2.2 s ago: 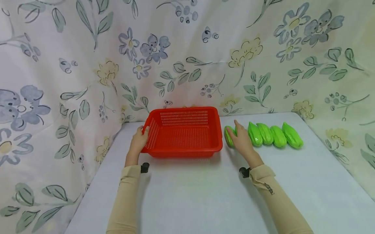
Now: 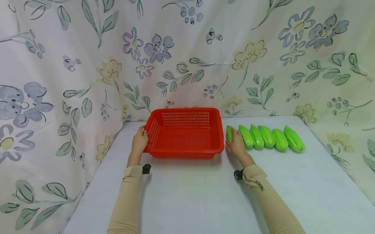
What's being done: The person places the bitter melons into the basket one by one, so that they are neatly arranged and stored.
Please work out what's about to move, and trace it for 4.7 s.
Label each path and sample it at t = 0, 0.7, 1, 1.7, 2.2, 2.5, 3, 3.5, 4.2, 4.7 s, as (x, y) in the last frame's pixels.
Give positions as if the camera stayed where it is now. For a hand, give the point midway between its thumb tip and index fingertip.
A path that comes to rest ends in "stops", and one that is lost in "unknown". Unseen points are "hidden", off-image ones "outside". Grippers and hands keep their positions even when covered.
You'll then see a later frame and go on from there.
green bitter melon: (230, 135) (231, 132) (232, 129) (228, 118) (217, 113) (210, 113) (199, 115) (188, 116) (172, 121) (163, 125)
right hand: (230, 134) (231, 132) (232, 128) (227, 116) (216, 112) (209, 112) (198, 114) (186, 114) (170, 120) (161, 125)

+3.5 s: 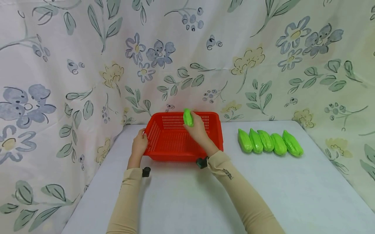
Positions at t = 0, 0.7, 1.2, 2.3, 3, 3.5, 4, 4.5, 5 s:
green bitter melon: (189, 119) (173, 124) (164, 128) (159, 138) (158, 144) stops
right hand: (186, 117) (170, 123) (161, 127) (155, 136) (154, 141) (156, 145) (155, 147) (153, 145) (158, 141)

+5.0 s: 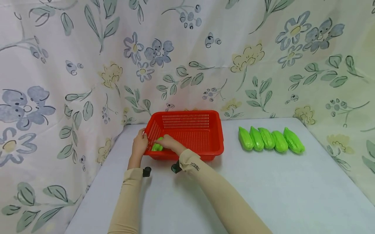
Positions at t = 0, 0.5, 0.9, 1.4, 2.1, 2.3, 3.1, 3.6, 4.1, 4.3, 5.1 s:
right hand: (158, 141) (162, 135) (165, 132) (169, 128) (174, 124) (176, 122) (190, 116) (203, 113) (218, 113) (224, 114) (243, 119)

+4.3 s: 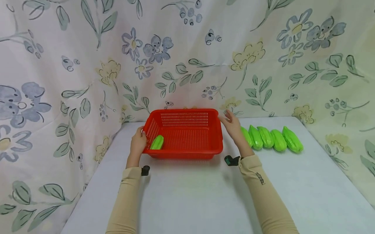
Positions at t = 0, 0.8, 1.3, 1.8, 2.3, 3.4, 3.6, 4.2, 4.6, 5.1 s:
green bitter melon: (247, 136) (247, 136) (247, 136) (247, 136) (242, 135) (239, 134) (239, 133) (240, 128) (235, 121) (227, 116)
right hand: (223, 112) (242, 117) unknown

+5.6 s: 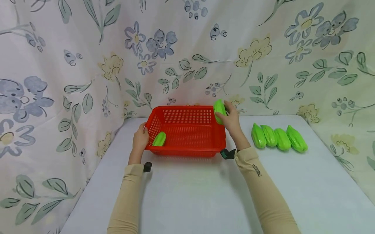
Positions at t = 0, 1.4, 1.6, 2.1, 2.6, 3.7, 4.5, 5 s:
green bitter melon: (220, 112) (191, 118) (188, 119) (178, 121) (171, 127) (170, 138) (171, 140) (171, 141)
right hand: (221, 106) (191, 113) (187, 114) (177, 116) (169, 122) (166, 131) stops

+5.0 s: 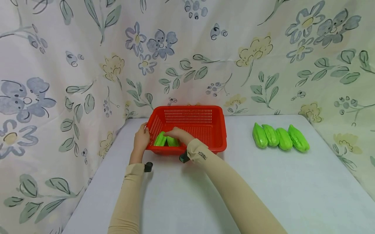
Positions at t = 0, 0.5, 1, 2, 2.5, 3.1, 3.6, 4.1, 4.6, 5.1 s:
right hand: (167, 134) (167, 132) (167, 133) (172, 130) (177, 125) (185, 119) (195, 117) (206, 113) (220, 111) (239, 113)

